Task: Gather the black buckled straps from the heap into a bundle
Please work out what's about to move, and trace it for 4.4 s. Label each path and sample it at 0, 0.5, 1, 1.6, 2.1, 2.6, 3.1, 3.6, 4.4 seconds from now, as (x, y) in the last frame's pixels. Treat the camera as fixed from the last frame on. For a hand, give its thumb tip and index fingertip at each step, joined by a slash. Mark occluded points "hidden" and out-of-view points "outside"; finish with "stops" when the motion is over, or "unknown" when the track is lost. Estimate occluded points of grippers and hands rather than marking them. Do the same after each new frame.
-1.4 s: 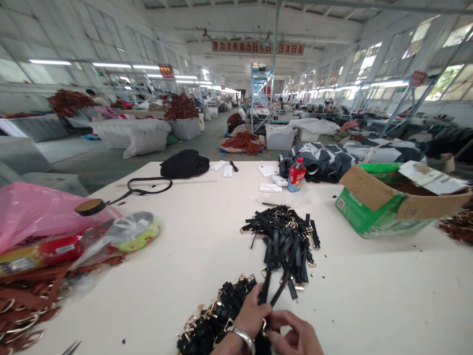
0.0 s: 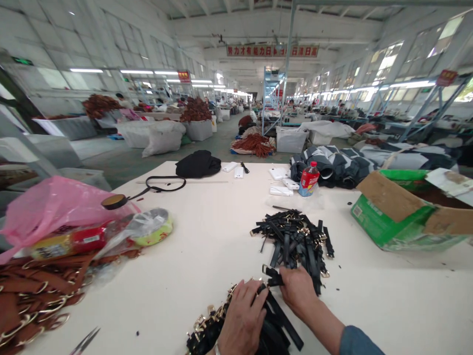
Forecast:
black buckled strap: (274, 277) (283, 307) (286, 313) (286, 313) hidden hidden hidden hidden hidden
black buckled strap: hidden (300, 280) (303, 282) (305, 299) (291, 278) (284, 307) (281, 304) stops
black buckled strap: hidden hidden hidden hidden (333, 281) (327, 260) (298, 291) hidden hidden
left hand: (258, 312)/(269, 293) (277, 311)/(275, 310) (276, 312)/(273, 313) (278, 303)/(280, 286) (288, 294)/(295, 274) (285, 309)/(282, 301) (288, 293)/(297, 274) (274, 298)/(272, 298) (269, 301)/(273, 284)
right hand: (285, 283)/(281, 280) (299, 307)/(293, 295) (303, 281)/(310, 276) (305, 317)/(299, 337) (282, 336)/(278, 323) (323, 264)/(325, 261) (285, 293)/(279, 283) (308, 239)/(311, 241) (305, 237)/(307, 233)

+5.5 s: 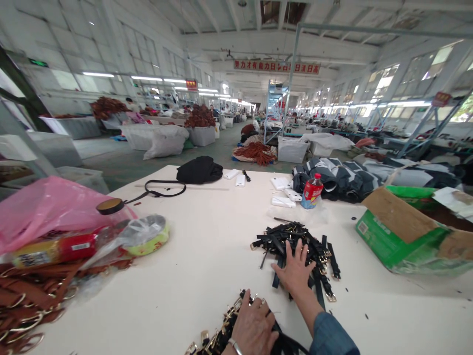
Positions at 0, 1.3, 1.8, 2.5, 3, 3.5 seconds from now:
small bunch of black buckled straps: hidden (325, 275) (320, 303) (314, 327) (283, 308) (287, 333)
heap of black buckled straps: (297, 251) (308, 247) stops
left hand: (279, 337)/(272, 325) (280, 337)/(273, 322) (281, 336)/(275, 324) (285, 339)/(276, 327) (276, 324)/(281, 303) (278, 321)/(278, 316)
right hand: (278, 265)/(288, 242) (322, 257)/(319, 256) (311, 313)/(315, 301) (323, 332)/(322, 313) (284, 313)/(280, 303) (292, 308)/(282, 304)

